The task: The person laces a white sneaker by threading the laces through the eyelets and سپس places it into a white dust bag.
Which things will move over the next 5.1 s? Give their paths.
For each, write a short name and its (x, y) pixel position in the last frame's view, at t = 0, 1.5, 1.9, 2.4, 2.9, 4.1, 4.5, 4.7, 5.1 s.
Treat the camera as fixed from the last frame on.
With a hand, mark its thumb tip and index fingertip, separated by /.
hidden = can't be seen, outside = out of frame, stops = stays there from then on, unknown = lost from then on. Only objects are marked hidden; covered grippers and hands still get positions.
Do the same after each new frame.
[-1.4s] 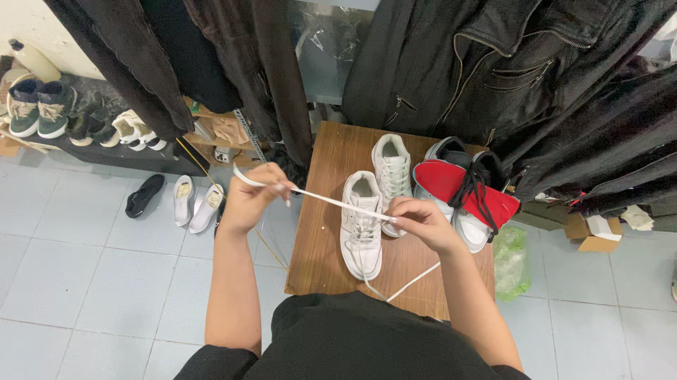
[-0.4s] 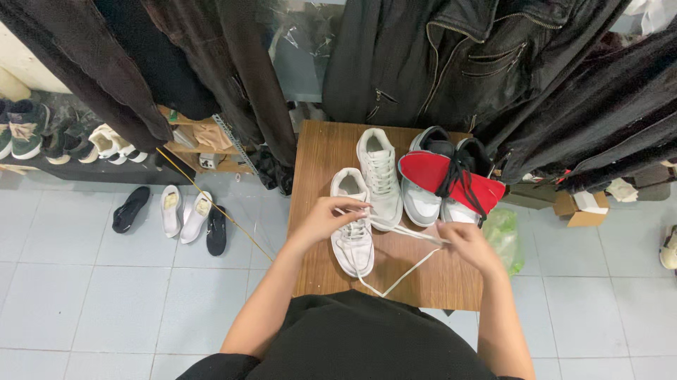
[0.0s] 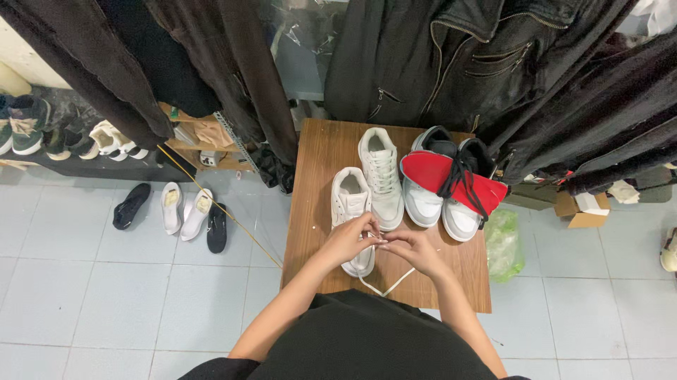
white shoelace: (379, 242) (361, 226) (360, 226) (358, 225) stops
left hand: (379, 240)/(373, 227) (354, 201)/(348, 197) (354, 202)/(348, 198) (353, 200)/(348, 196) (349, 224)/(347, 218) (354, 200)/(349, 197) stops
right hand: (387, 247)/(383, 240) (362, 220)/(363, 217) (361, 223)/(366, 219) (359, 222)/(360, 218) (362, 222)/(363, 218) (363, 228)/(365, 221) (360, 224)/(362, 219) stops

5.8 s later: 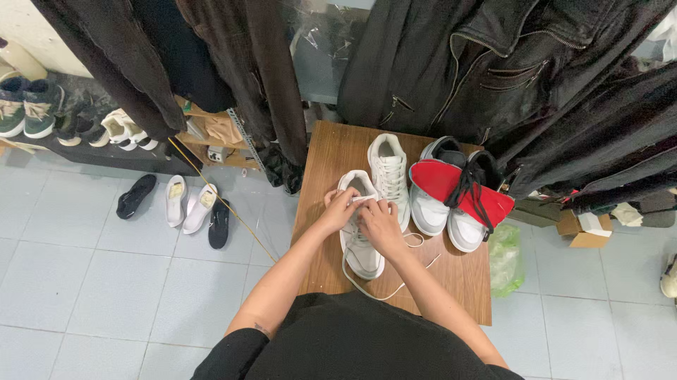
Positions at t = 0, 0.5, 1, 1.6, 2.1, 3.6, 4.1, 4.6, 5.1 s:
white shoelace: (358, 232) (358, 231) (332, 211) (313, 203) (351, 221) (322, 219) (291, 222) (280, 217) (336, 220)
left hand: (359, 202)/(358, 198) (361, 201)/(359, 197) (313, 197)/(321, 203) (248, 151)/(233, 146) (342, 218)/(339, 218) (297, 252)/(293, 262) (187, 222)/(195, 210) (142, 211)/(147, 212) (336, 225)/(335, 220)
right hand: (362, 225)/(362, 214) (361, 224)/(362, 216) (377, 187)/(380, 176) (362, 205)/(365, 196) (361, 205)/(363, 198) (355, 200)/(357, 200) (356, 200)/(356, 199) (352, 197)/(359, 192) (356, 200)/(353, 201)

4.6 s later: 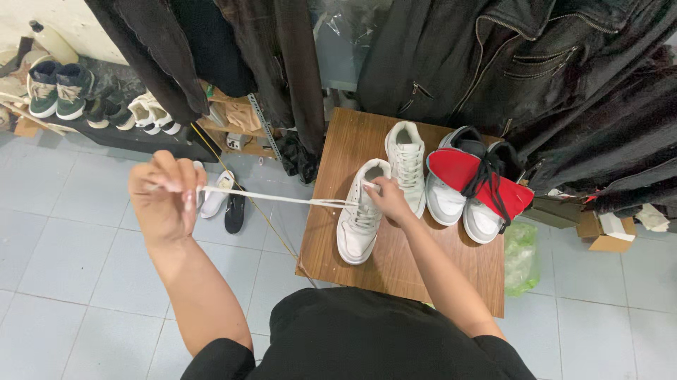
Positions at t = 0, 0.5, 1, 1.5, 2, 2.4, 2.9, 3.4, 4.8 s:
white shoelace: (296, 199) (350, 209) (353, 211) (355, 210) (355, 211) (357, 210) (356, 215) (367, 217) (374, 213)
left hand: (166, 186)/(170, 188) (350, 214)/(349, 209) (359, 211)/(356, 210) (360, 211)/(358, 210) (363, 210)/(359, 211) (362, 210)/(359, 212) (364, 215)/(363, 216) (363, 217)/(364, 216) (356, 207)/(355, 205)
right hand: (367, 188)/(373, 184) (370, 192)/(367, 192) (370, 193)/(368, 194) (370, 192)/(368, 194) (370, 191)/(368, 194) (369, 192)/(368, 194) (370, 192)/(376, 184) (374, 220)/(378, 219) (391, 209)/(393, 210)

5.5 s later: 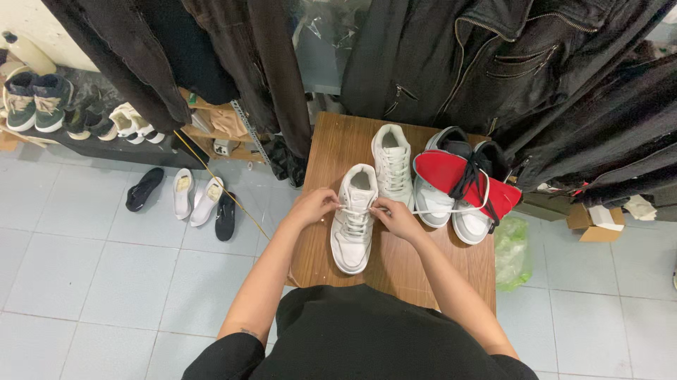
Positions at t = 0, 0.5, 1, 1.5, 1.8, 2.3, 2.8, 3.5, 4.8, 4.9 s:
white shoelace: (358, 213) (385, 205) (376, 215) (356, 223) (357, 210) (354, 212) (353, 223) (368, 221) (390, 205) (391, 209)
left hand: (339, 207)/(335, 204) (386, 205)/(393, 203) (355, 210)/(359, 221) (319, 234)/(325, 233) (306, 206)/(304, 199) (299, 210)/(304, 201) (332, 226)/(335, 214) (369, 214)/(367, 213) (325, 189)/(307, 160) (337, 214)/(334, 182)
right hand: (371, 211)/(373, 212) (423, 189)/(424, 203) (413, 214)/(419, 220) (402, 212)/(399, 212) (414, 208)/(413, 203) (400, 210)/(402, 213) (375, 208)/(383, 209) (374, 209)/(377, 202) (459, 183)/(452, 191) (511, 191)/(496, 204)

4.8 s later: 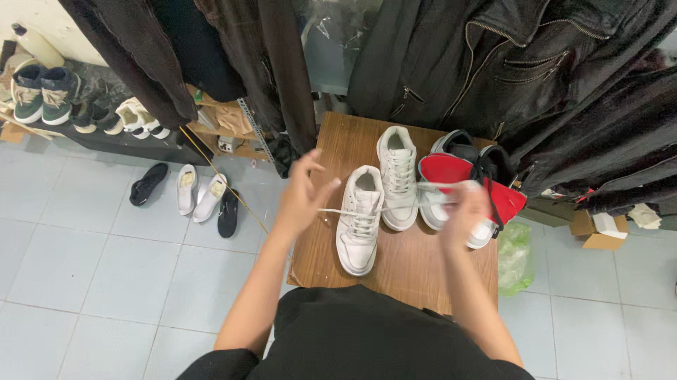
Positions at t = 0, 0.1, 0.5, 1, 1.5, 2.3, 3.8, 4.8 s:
white shoelace: (397, 206) (397, 210) (362, 217) (311, 196) (308, 196) (349, 224) (381, 205) (397, 212)
left hand: (332, 188)/(315, 158) (343, 213)/(341, 181) (314, 190)/(315, 183) (245, 166)/(241, 155) (237, 167)/(232, 156) (340, 207)/(344, 202) (349, 199)/(354, 197) (369, 201)/(364, 198)
right hand: (467, 186)/(460, 193) (521, 196)/(505, 208) (438, 268)/(435, 241) (354, 222)/(353, 212) (353, 219)/(356, 215) (320, 276)/(314, 259) (449, 184)/(451, 185) (464, 198)/(471, 191)

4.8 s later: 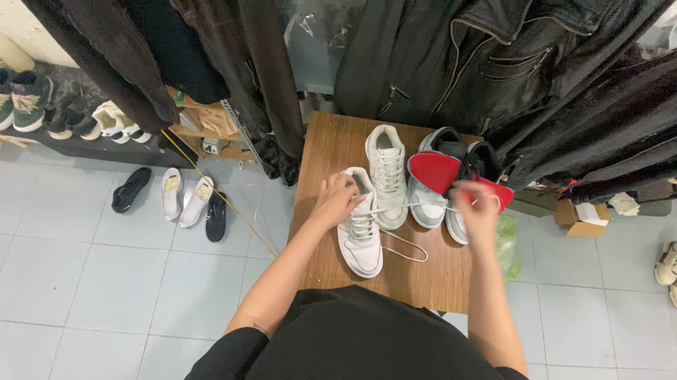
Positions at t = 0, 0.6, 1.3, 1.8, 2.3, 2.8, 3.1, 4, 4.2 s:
white shoelace: (389, 210) (370, 216) (370, 231) (352, 211) (367, 213) (372, 208) (360, 221) (347, 226) (347, 226)
left hand: (361, 200)/(356, 197) (363, 202)/(359, 202) (364, 229)/(371, 217) (303, 181)/(306, 181) (320, 198)/(324, 191) (349, 204)/(352, 212) (327, 224)/(329, 233) (304, 245)/(306, 251) (310, 240)/(303, 249)
right hand: (455, 194)/(461, 187) (372, 216)/(375, 213) (376, 247)/(374, 249) (390, 233)/(391, 239) (428, 205)/(431, 217) (426, 204)/(430, 209) (398, 207)/(396, 204) (383, 209)/(385, 205) (383, 208)/(386, 204)

